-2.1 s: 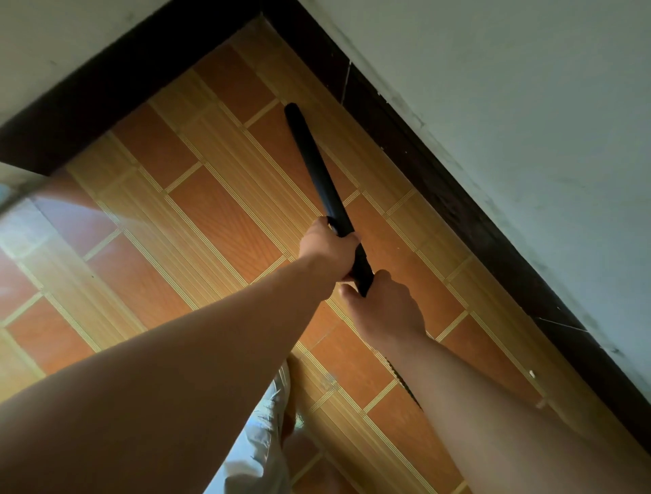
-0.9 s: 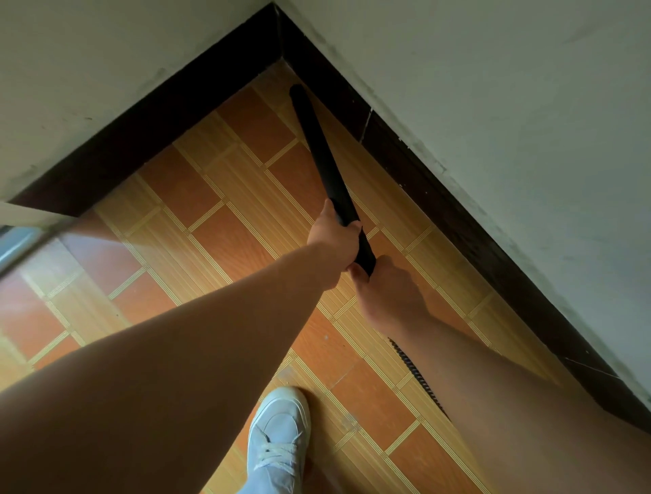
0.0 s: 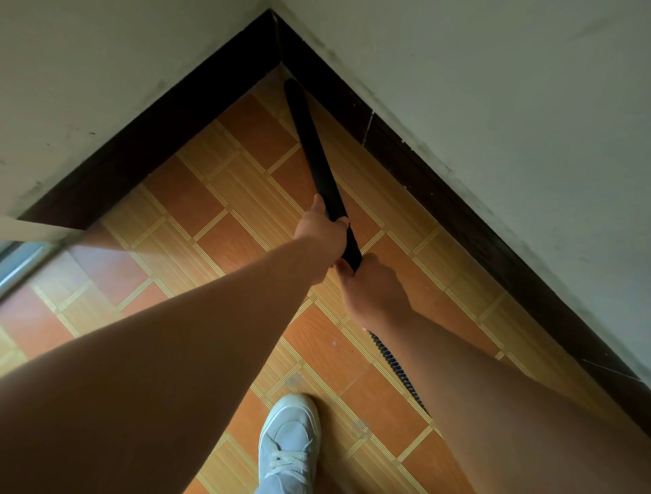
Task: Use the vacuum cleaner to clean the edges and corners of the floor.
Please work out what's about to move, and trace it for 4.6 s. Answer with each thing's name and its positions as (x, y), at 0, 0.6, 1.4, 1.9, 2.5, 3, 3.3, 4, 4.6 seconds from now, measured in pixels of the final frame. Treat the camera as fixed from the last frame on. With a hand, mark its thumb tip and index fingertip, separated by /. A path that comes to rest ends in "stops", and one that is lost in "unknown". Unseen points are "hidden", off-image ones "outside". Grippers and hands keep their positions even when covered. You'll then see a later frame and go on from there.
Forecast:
black vacuum wand with ribbed hose: (322, 175) (367, 234) (435, 342) (476, 398) (545, 472) outside outside outside outside
left hand: (342, 221)/(324, 194) (383, 283)/(361, 248) (443, 390)/(420, 344) (476, 445)/(455, 396) outside/(518, 467) outside outside outside outside
right hand: (339, 257)/(356, 273) (379, 322)/(392, 336) (439, 435)/(451, 454) outside outside outside outside outside outside

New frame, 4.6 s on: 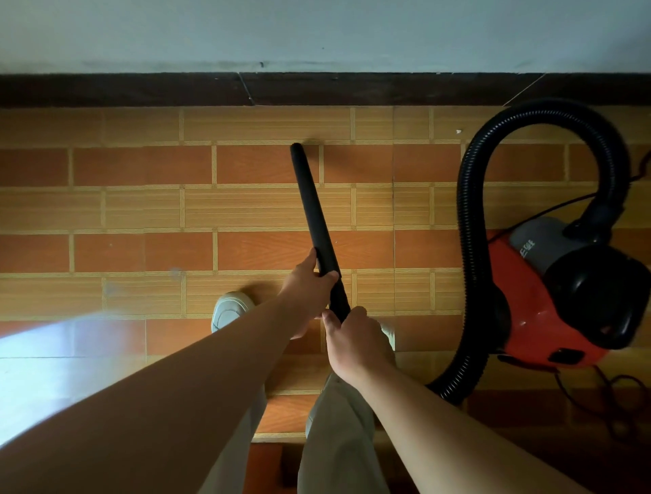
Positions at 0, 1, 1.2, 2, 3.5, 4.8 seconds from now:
black vacuum wand with ribbed hose: (318, 230) (303, 188) (286, 176) (365, 197) (455, 208) (453, 189)
left hand: (334, 273)/(313, 245) (323, 225)/(307, 207) (308, 212)/(294, 196) (379, 238)/(369, 218) (448, 248)/(433, 217) (451, 227)/(433, 198)
right hand: (327, 306)/(347, 322) (324, 256)/(341, 271) (311, 241)/(328, 255) (369, 266)/(380, 289) (423, 268)/(411, 302) (427, 247)/(418, 278)

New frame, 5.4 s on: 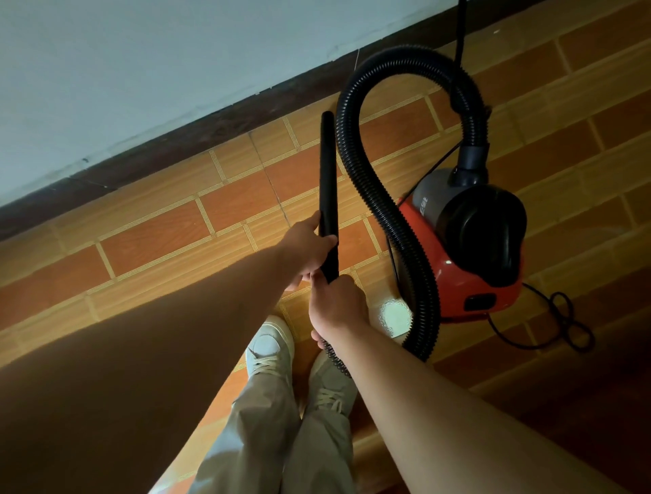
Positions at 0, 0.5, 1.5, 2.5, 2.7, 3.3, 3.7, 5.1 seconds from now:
black vacuum wand with ribbed hose: (329, 201) (334, 209) (194, 239) (254, 228) (257, 223) (280, 211) (299, 189) (259, 197)
red and black vacuum canister: (460, 247) (460, 247) (460, 247) (461, 245) (460, 246) (498, 327) (494, 330) (499, 335)
black power cord: (459, 61) (459, 61) (459, 61) (459, 61) (459, 61) (459, 61) (459, 61) (481, 63)
left hand: (333, 236)/(317, 208) (343, 247)/(328, 225) (271, 294)/(268, 294) (304, 292)/(299, 288) (305, 288)/(300, 284) (314, 296)/(308, 283) (320, 287)/(315, 270) (317, 331)/(306, 298)
right hand: (311, 265)/(319, 294) (328, 278)/(339, 303) (283, 369)/(327, 363) (499, 234)/(536, 229) (501, 227)/(512, 233) (534, 335)/(550, 337) (533, 342)/(560, 345) (514, 146)/(525, 125)

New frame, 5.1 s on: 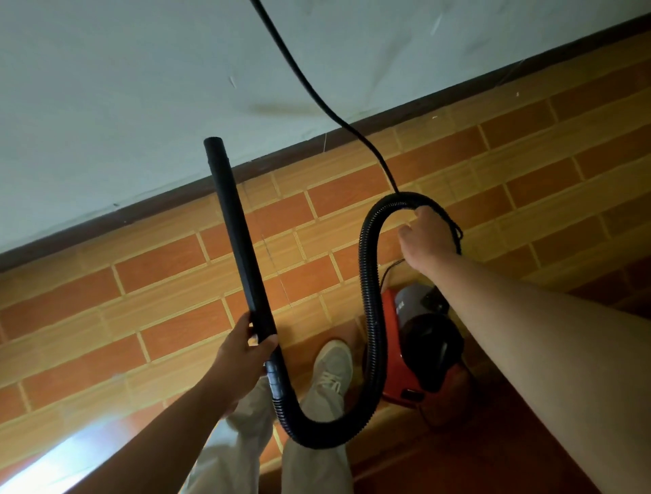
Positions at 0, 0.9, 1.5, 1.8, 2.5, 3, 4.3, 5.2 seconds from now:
black vacuum wand with ribbed hose: (243, 250) (248, 245) (238, 242) (263, 224) (452, 208) (502, 198) (566, 139) (532, 137)
black power cord: (387, 171) (333, 202) (325, 210) stops
left hand: (276, 337)/(270, 315) (275, 319)/(264, 294) (283, 346)/(267, 317) (291, 344)/(277, 309) (432, 321)/(432, 287) (490, 228)/(509, 233) (577, 150)/(570, 164) (547, 145)/(543, 152)
right hand: (407, 223)/(418, 207) (352, 205)/(354, 188) (331, 235)/(334, 222) (305, 282)/(297, 273) (439, 265)/(424, 274) (501, 210)/(479, 237) (583, 157)/(590, 181) (543, 154)/(539, 170)

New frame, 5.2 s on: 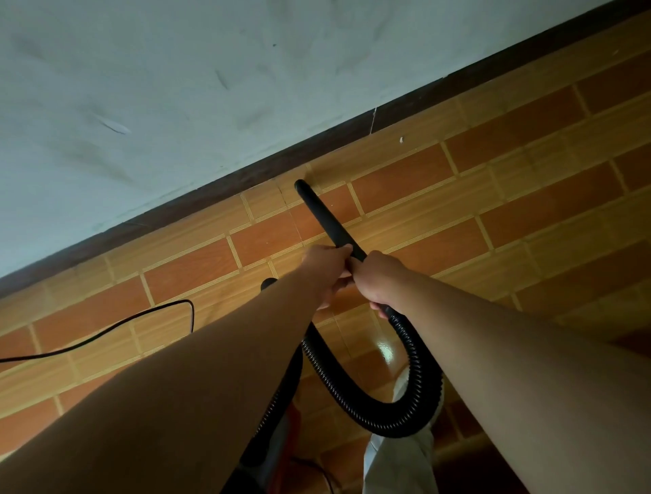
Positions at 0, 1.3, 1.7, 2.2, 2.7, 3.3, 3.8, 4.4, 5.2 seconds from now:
black vacuum wand with ribbed hose: (339, 234) (475, 209) (496, 207) (520, 167) (551, 129) (624, 110) (646, 82) (650, 63) outside
left hand: (351, 248)/(355, 254) (482, 258)/(482, 247) (521, 275)/(514, 253) (565, 236)/(534, 216) (579, 186)/(557, 170) outside/(611, 154) (646, 131)/(616, 128) (636, 109)/(617, 118) (647, 148)/(640, 158)
right hand: (348, 261)/(363, 272) (468, 225)/(459, 243) (489, 222)/(481, 248) (511, 183)/(498, 213) (539, 144)/(521, 178) (592, 130)/(575, 160) (614, 104)/(597, 133) (623, 82)/(609, 104) (628, 127)/(609, 150)

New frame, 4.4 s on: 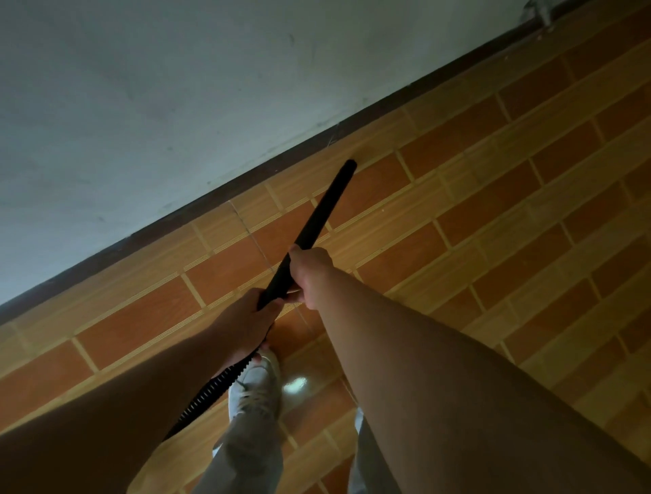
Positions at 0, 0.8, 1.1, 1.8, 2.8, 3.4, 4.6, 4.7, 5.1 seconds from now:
black vacuum wand with ribbed hose: (309, 232) (330, 277) (345, 251) (369, 220) (400, 183) (415, 174) (485, 163) (489, 160) (502, 141)
left hand: (280, 300)/(278, 298) (287, 347)/(287, 353) (310, 311)/(307, 317) (354, 280)/(354, 291) (396, 238)/(397, 253) (407, 231)/(408, 246) (504, 210)/(497, 221) (508, 204)/(501, 214) (521, 185)/(511, 194)
right hand: (290, 250)/(293, 263) (302, 295)/(302, 307) (322, 265)/(322, 275) (352, 235)/(354, 245) (392, 198)/(383, 212) (408, 190)/(399, 205) (471, 178)/(461, 194) (476, 174)/(467, 191) (488, 157)/(477, 176)

